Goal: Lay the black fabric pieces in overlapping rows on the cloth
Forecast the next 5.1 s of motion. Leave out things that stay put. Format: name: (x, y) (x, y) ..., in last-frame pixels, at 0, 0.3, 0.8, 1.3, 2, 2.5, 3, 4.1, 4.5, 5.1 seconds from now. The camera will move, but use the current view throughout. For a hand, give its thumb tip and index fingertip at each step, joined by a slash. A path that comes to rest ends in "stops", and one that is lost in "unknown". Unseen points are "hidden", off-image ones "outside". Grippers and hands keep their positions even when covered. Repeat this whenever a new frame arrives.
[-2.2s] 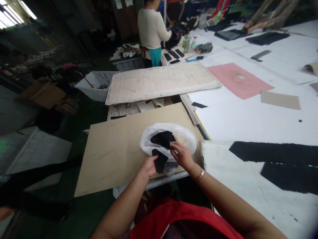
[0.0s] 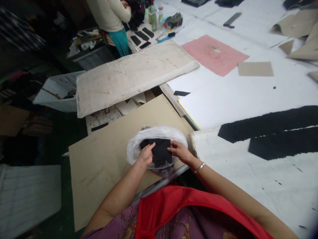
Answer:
stack of black fabric pieces: (161, 152) (167, 155) (174, 158) (154, 151) (153, 151) (158, 144) (160, 145) (154, 150) (154, 149) (168, 164)
left hand: (157, 143)/(159, 141) (162, 145)/(169, 145) (167, 146)/(171, 143) (146, 145)/(146, 144) (151, 148)/(150, 144) (154, 137)/(154, 135) (156, 141)/(156, 139) (153, 145)/(152, 143) (152, 144)/(151, 141) (167, 154)/(173, 157)
right hand: (168, 149)/(167, 147) (174, 152)/(173, 142) (175, 158)/(173, 153) (161, 149)/(160, 144) (164, 150)/(164, 143) (166, 150)/(165, 146) (168, 144)/(168, 144) unknown

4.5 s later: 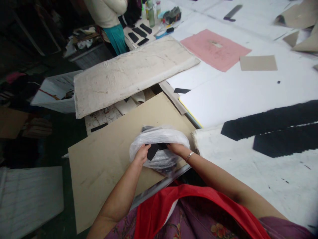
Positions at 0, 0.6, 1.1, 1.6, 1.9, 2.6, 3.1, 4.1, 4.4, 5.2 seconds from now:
stack of black fabric pieces: (155, 149) (170, 165) (179, 166) (178, 163) (173, 159) (172, 163) (174, 160) (178, 153) (184, 162) (189, 166)
left hand: (153, 144)/(152, 141) (169, 154)/(175, 157) (176, 171)/(178, 159) (174, 170)/(176, 157) (172, 164)/(171, 153) (169, 170)/(170, 155) (169, 166)/(169, 149) (174, 159)/(171, 145) (179, 162)/(176, 147) (182, 159)/(181, 151)

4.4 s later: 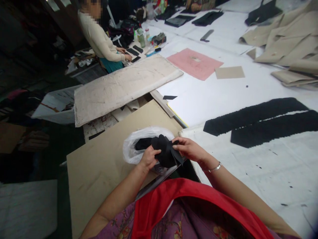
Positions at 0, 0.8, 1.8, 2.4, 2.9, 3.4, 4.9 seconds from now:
stack of black fabric pieces: (165, 151) (170, 153) (170, 154) (171, 156) (172, 159) (188, 160) outside
left hand: (162, 151)/(161, 141) (165, 149)/(165, 143) (166, 149)/(168, 146) (169, 153)/(170, 147) (166, 145)/(174, 146) (189, 151)/(195, 155) outside
right hand: (174, 147)/(172, 144) (174, 147)/(173, 147) (176, 151)/(175, 149) (177, 148)/(178, 145) (171, 149)/(169, 143) (190, 164)/(191, 157) outside

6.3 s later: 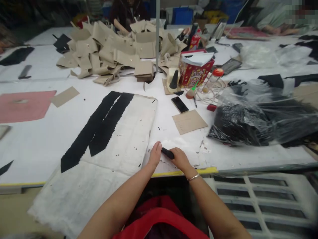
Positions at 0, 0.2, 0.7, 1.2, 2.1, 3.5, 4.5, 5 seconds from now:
stack of black fabric pieces: (167, 153) (170, 153) (174, 150) (174, 152) (148, 159) (81, 168) (89, 152) (93, 151)
left hand: (160, 145)/(160, 143) (163, 145)/(164, 141) (173, 145)/(171, 140) (179, 159)/(176, 147) (146, 157)/(144, 154) (78, 170)/(81, 168) (88, 155)/(89, 153) (89, 156)/(90, 155)
right hand: (171, 156)/(170, 153) (171, 155)/(171, 148) (172, 152)/(172, 149) (176, 153)/(172, 150) (150, 157)/(153, 159) (81, 164)/(83, 163) (88, 147)/(93, 145) (97, 143)/(99, 144)

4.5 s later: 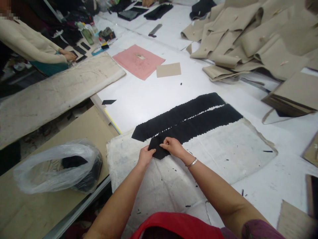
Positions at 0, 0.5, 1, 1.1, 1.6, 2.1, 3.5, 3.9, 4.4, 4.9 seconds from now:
left hand: (156, 149)/(156, 146) (154, 148)/(155, 146) (154, 148)/(155, 146) (153, 148)/(155, 147) (153, 148)/(154, 147) (151, 148)/(152, 147) (151, 149)/(151, 148) stops

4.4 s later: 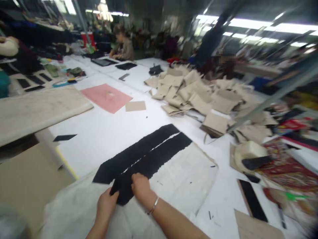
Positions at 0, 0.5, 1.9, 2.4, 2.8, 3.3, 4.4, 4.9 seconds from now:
right hand: (135, 182)/(134, 181) (133, 181)/(132, 180) (133, 181)/(130, 175) (130, 182)/(130, 176) (130, 182)/(130, 175) (130, 182)/(129, 176) (128, 184)/(129, 182) (126, 181)/(127, 181)

